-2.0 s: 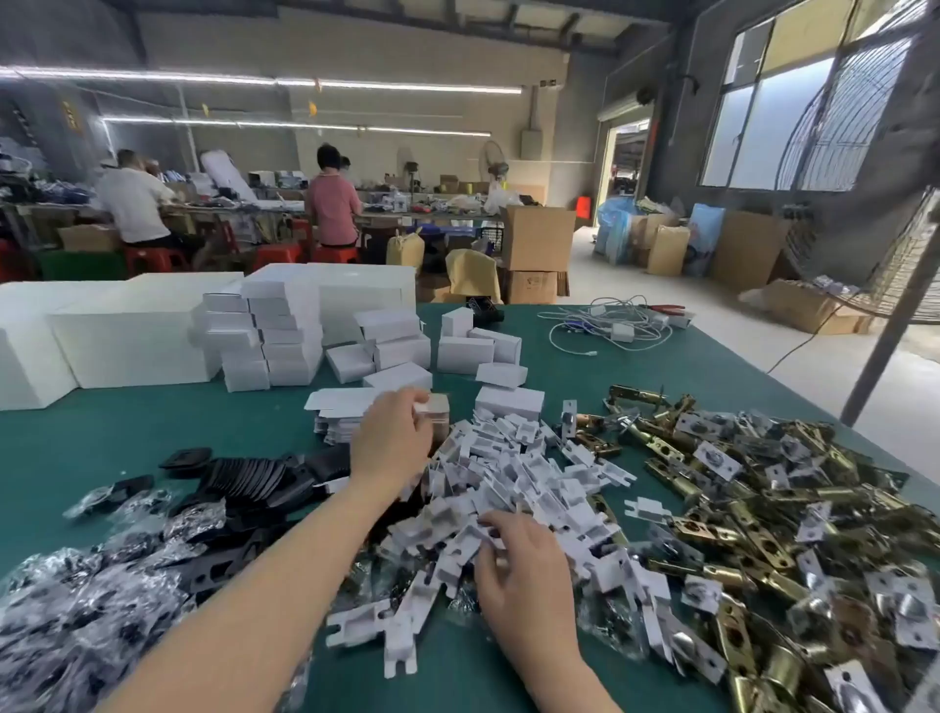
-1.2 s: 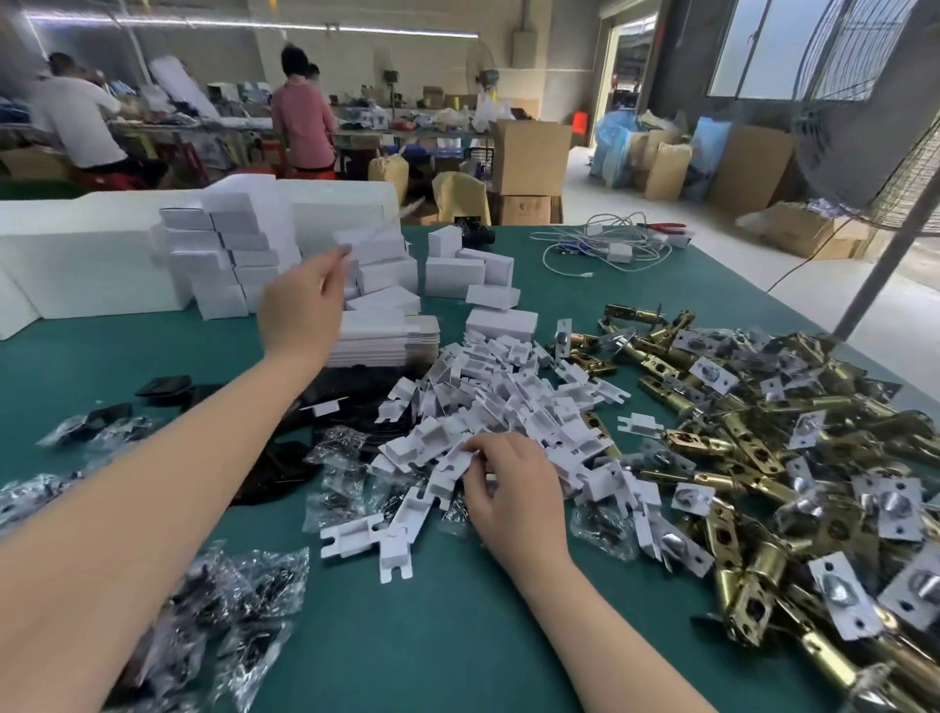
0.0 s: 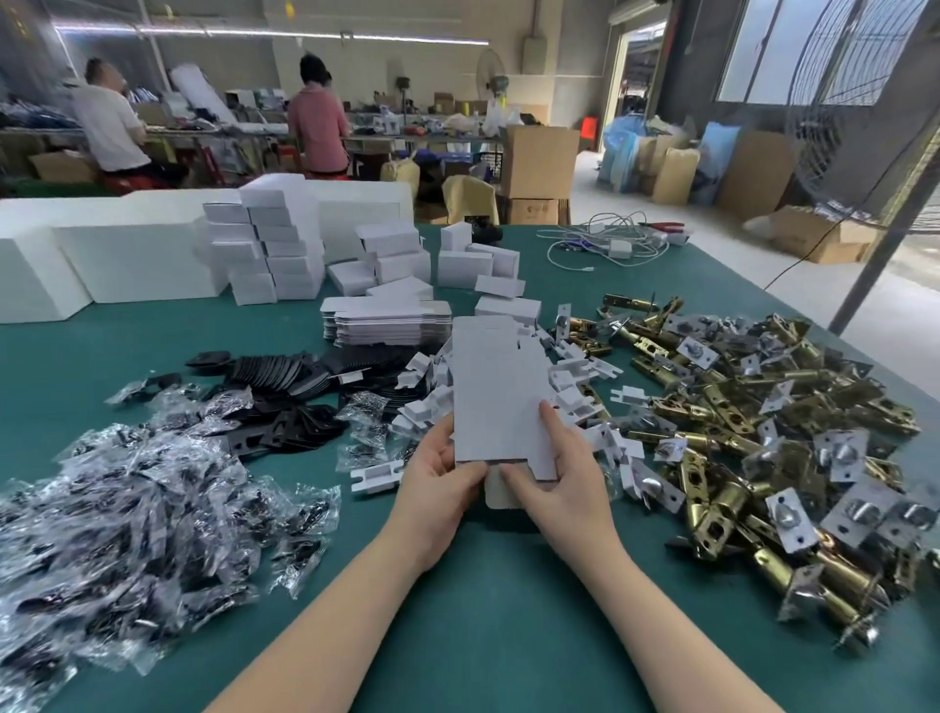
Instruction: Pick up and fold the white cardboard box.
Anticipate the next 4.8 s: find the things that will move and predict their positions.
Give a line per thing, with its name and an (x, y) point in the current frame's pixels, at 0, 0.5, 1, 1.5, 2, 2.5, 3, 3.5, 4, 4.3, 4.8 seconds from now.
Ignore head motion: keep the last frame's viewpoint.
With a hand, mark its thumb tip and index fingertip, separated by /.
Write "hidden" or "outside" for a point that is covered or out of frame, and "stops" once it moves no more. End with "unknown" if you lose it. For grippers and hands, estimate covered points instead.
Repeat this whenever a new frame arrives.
white cardboard box: (499, 403) (499, 400) (500, 408) (498, 417) (498, 436) (500, 461) (499, 458) (492, 452) (475, 412) (485, 404) (483, 408)
left hand: (492, 466)/(483, 411) (489, 448)/(493, 400) (479, 465)/(466, 387) (483, 424)/(464, 384) (478, 452)/(475, 423) (473, 437)/(475, 455) (460, 427)/(455, 459) (446, 426)/(457, 457) (428, 419)/(444, 448) (496, 451)/(432, 381) (467, 429)/(461, 381)
right hand: (502, 461)/(542, 398) (506, 456)/(539, 404) (539, 454)/(535, 407) (536, 443)/(522, 412) (508, 418)/(496, 430) (528, 420)/(541, 463) (539, 424)/(540, 469) (534, 428)/(535, 473) (528, 428)/(525, 436) (527, 429)/(538, 411) (499, 451)/(516, 399)

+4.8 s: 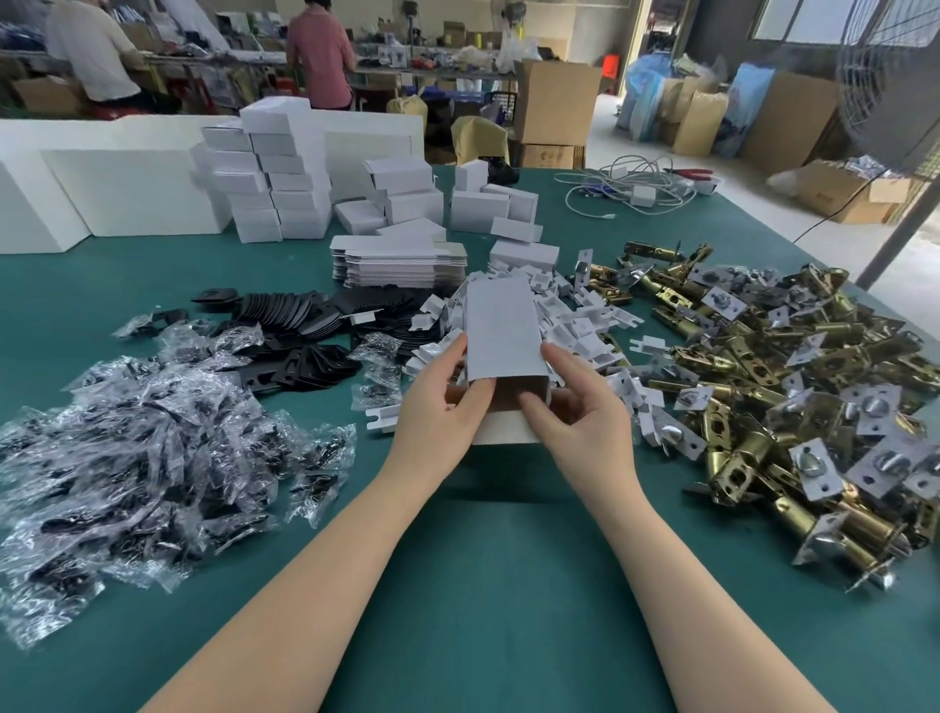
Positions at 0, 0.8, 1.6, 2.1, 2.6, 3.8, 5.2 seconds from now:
white cardboard box: (505, 347) (515, 364) (515, 363) (511, 358) (526, 349) (512, 350) (505, 396)
left hand: (487, 369)/(483, 319) (477, 378)/(487, 342) (492, 382)/(496, 353) (480, 383)/(491, 354) (505, 384)/(514, 350) (507, 400)/(481, 343) (512, 446)/(490, 354)
right hand: (520, 393)/(540, 338) (558, 380)/(543, 350) (544, 380)/(548, 351) (532, 407)/(524, 388) (546, 373)/(560, 333) (532, 392)/(547, 369) (562, 359)/(560, 351)

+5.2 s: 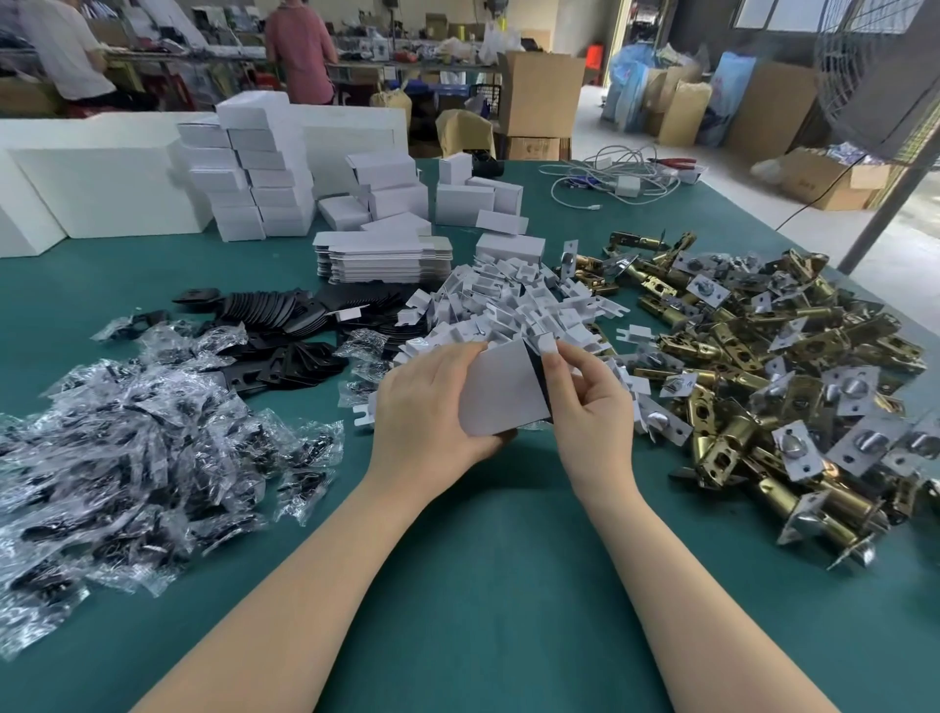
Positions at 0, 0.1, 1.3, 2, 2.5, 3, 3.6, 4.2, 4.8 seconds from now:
white cardboard box: (492, 388) (493, 388) (475, 379) (473, 378) (470, 379) (482, 382) (488, 384) (471, 364) (503, 373)
left hand: (500, 438)/(476, 347) (500, 438)/(476, 348) (490, 420)/(453, 335) (488, 426)/(449, 338) (490, 420)/(447, 336) (501, 423)/(453, 338) (503, 417)/(470, 338) (488, 372)/(419, 305) (482, 397)/(477, 346)
right hand: (547, 349)/(545, 341) (541, 352)/(537, 348) (505, 384)/(511, 335) (521, 366)/(515, 337) (514, 370)/(506, 338) (523, 373)/(522, 346) (502, 384)/(519, 334) (523, 369)/(520, 373) (532, 373)/(520, 349)

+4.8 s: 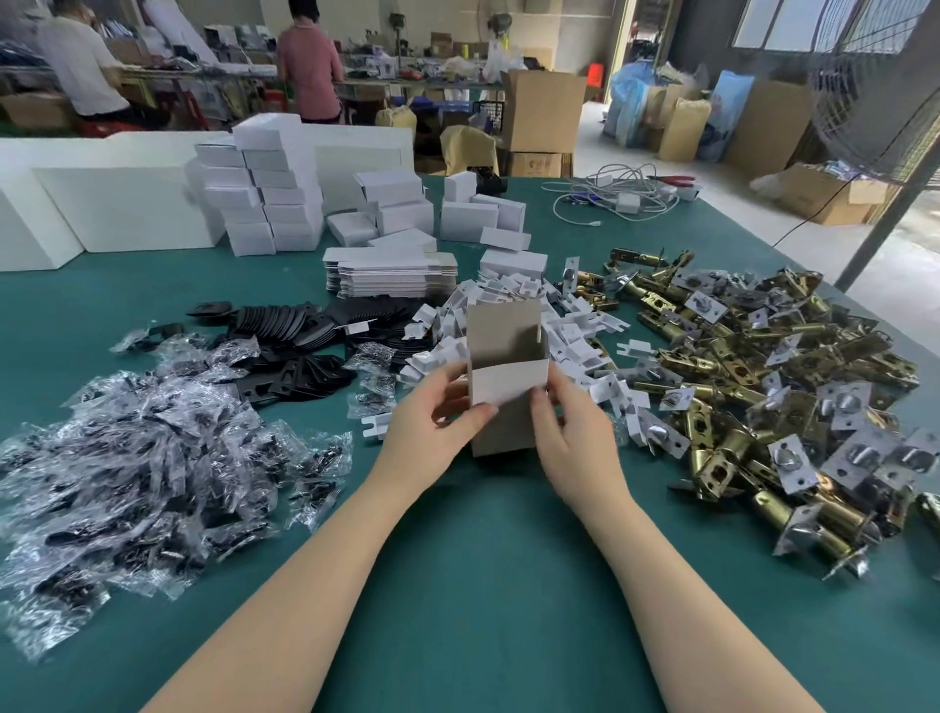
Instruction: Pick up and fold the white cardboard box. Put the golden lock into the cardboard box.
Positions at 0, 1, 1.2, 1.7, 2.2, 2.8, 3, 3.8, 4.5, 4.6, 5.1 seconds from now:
golden lock latch: (698, 395) (707, 370) (698, 317) (682, 396) (671, 395) (622, 285) (539, 280) (499, 344) hidden hidden hidden
left hand: (486, 410)/(481, 361) (491, 410)/(486, 364) (491, 410)/(486, 363) (491, 410)/(485, 365) (488, 407)/(485, 361) (487, 406)/(480, 361) (486, 406)/(479, 363) (479, 405)/(475, 360) (469, 409)/(468, 368) (467, 409)/(469, 366) (478, 408)/(475, 362)
right hand: (534, 388)/(523, 364) (709, 362)/(732, 371) (693, 311)/(722, 320) (699, 383)/(698, 383) (698, 399)/(681, 388) (640, 266)/(632, 254) (570, 247)/(560, 231) (500, 330)/(483, 316) (533, 381)/(546, 387) (530, 381)/(537, 374) (558, 320)/(568, 303)

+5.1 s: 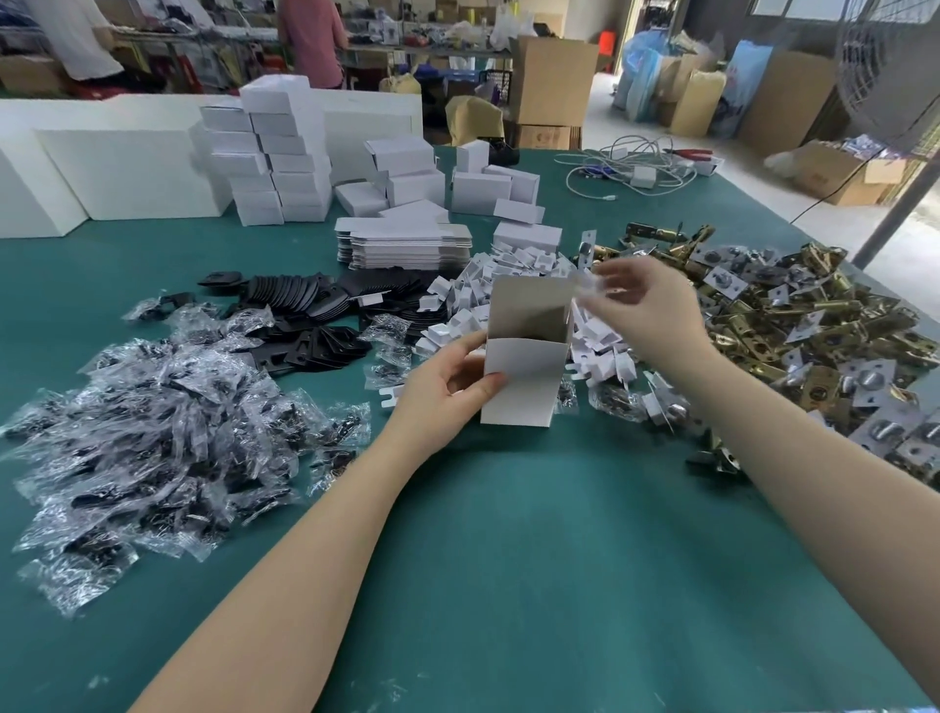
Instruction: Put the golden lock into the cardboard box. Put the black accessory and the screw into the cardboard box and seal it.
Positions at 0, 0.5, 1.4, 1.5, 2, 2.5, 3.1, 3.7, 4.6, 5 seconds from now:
small white plastic piece: (583, 285) (545, 314) hidden hidden hidden hidden hidden hidden hidden hidden
black strike plate: hidden hidden hidden hidden hidden hidden hidden (345, 324) (352, 285) (364, 305)
left hand: (498, 379)/(494, 333) (499, 380)/(493, 334) (490, 371)/(486, 333) (488, 373)/(481, 336) (500, 379)/(492, 334) (495, 374)/(491, 330) (396, 290)/(404, 262) (349, 334)/(333, 298) (342, 291)/(350, 271) (365, 281)/(366, 276)
right hand: (581, 291)/(590, 274) (558, 308)/(549, 306) (543, 312)/(512, 302) (543, 301)/(510, 289) (551, 326)/(512, 319) (560, 306)/(567, 297) (538, 383)/(548, 348) (539, 376)/(549, 344) stops

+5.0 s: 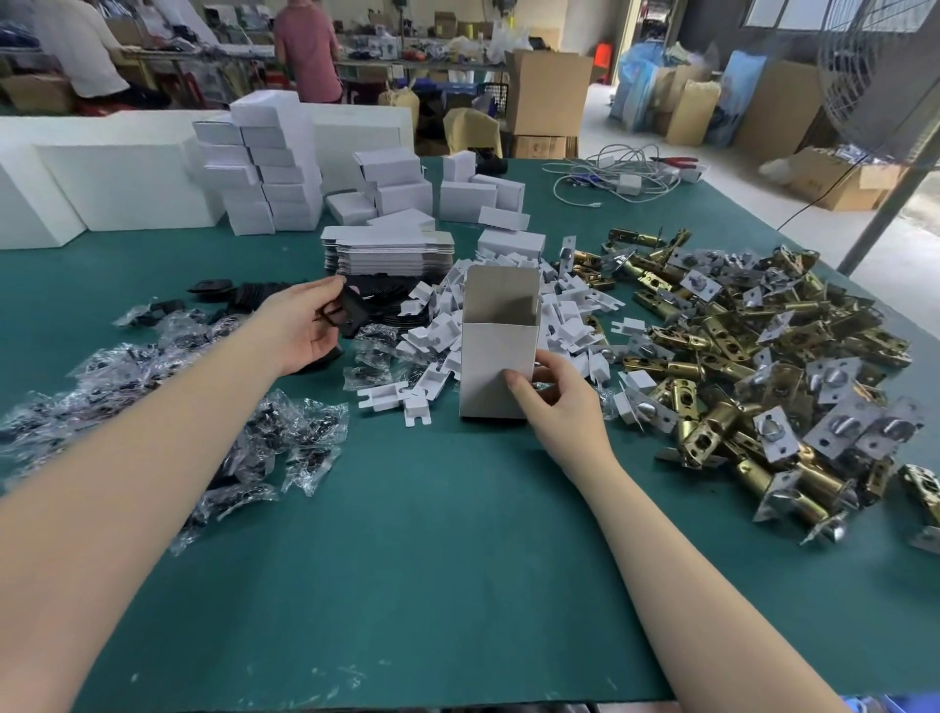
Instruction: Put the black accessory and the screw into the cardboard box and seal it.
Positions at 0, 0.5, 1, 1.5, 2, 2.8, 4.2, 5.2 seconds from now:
black strike plate: (344, 309) (308, 287) (509, 275) (508, 303) hidden hidden hidden hidden
left hand: (344, 286)/(345, 281) (294, 253)/(308, 249) (507, 269)/(524, 235) (503, 300)/(528, 289) (501, 333)/(523, 329) (496, 331)/(519, 335) (445, 236)/(440, 252) (253, 380)/(258, 370)
right hand: (511, 371)/(522, 351) (512, 371)/(522, 352) (510, 375)/(521, 353) (518, 370)/(518, 343) (509, 378)/(514, 349) (500, 386)/(510, 353) stops

